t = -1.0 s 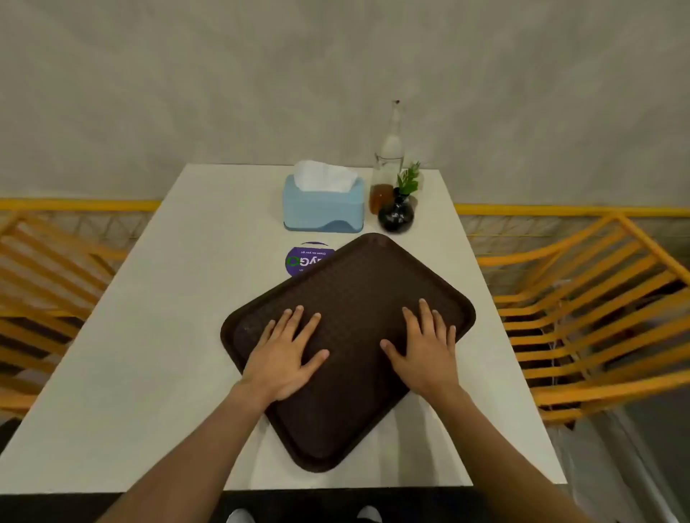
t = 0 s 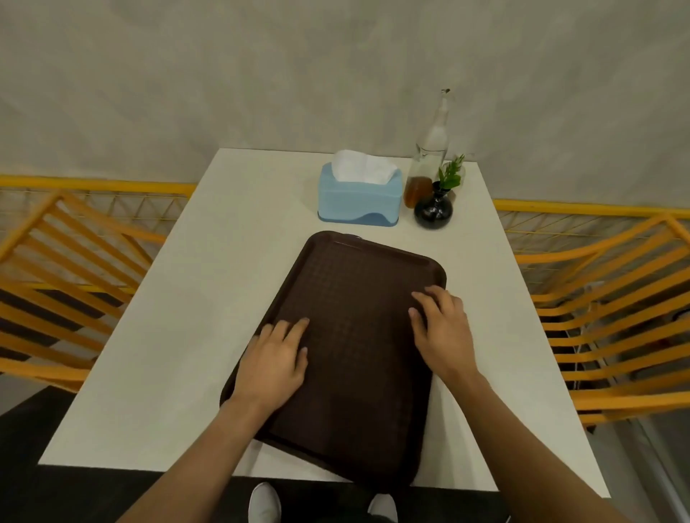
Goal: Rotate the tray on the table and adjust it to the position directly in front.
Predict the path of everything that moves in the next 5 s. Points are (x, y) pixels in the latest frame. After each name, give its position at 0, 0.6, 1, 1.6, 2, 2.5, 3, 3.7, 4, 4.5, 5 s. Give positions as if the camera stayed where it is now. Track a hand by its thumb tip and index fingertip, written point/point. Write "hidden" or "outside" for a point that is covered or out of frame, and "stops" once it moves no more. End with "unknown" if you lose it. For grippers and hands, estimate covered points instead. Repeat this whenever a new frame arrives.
dark brown plastic tray: (347, 347) (341, 343) (304, 333) (269, 316) (237, 318) (224, 321) (231, 304) (225, 308) (225, 309) (226, 311) (223, 315)
left hand: (304, 347)/(302, 319) (258, 330)/(264, 299) (218, 326)/(221, 296) (181, 321)/(180, 292) (145, 321)/(145, 293) (138, 331)/(131, 299) (143, 313)/(145, 288) (138, 317)/(138, 291) (137, 317)/(138, 291) (139, 317)/(139, 292) (144, 313)/(135, 282)
right hand: (415, 310)/(418, 295) (420, 338)/(432, 321) (377, 321)/(389, 304) (332, 296)/(347, 278) (300, 300)/(315, 282) (266, 327)/(305, 298) (271, 319)/(305, 292) (263, 323)/(298, 296) (263, 325)/(298, 297) (266, 324)/(301, 297) (279, 312)/(313, 296)

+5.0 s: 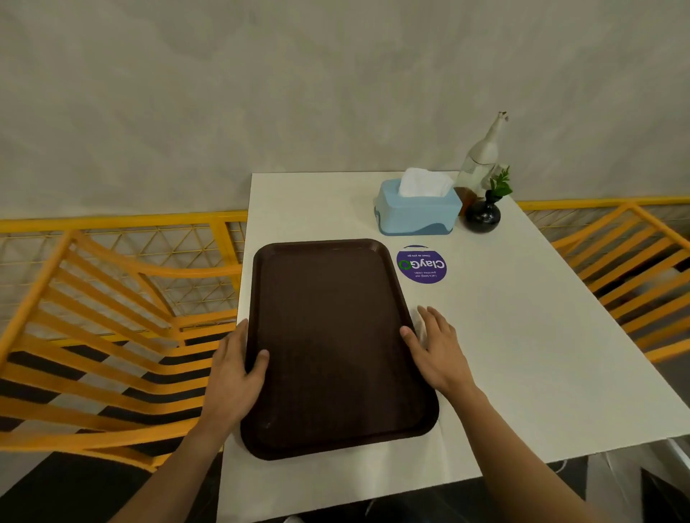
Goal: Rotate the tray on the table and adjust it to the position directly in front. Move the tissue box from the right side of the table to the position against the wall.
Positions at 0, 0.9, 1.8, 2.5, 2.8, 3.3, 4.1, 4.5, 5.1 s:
dark brown plastic tray: (332, 339) (328, 295) stops
light blue tissue box: (417, 206) (417, 206) (419, 205) (387, 187) (342, 182) (293, 176) (290, 182) (287, 173) (284, 169)
left hand: (266, 349)/(244, 319) (425, 231)/(406, 197) (421, 223)/(388, 201) (387, 205)/(352, 180) (338, 198)/(307, 173) (284, 192)/(256, 168) (279, 204)/(253, 180) (273, 198)/(253, 177) (269, 193)/(252, 176)
right hand: (405, 326)/(421, 307) (470, 208)/(474, 194) (438, 226)/(447, 202) (407, 206)/(418, 185) (362, 201)/(376, 181) (310, 195)/(330, 173) (302, 194)/(320, 180) (301, 189)/(316, 174) (299, 187)/(313, 177)

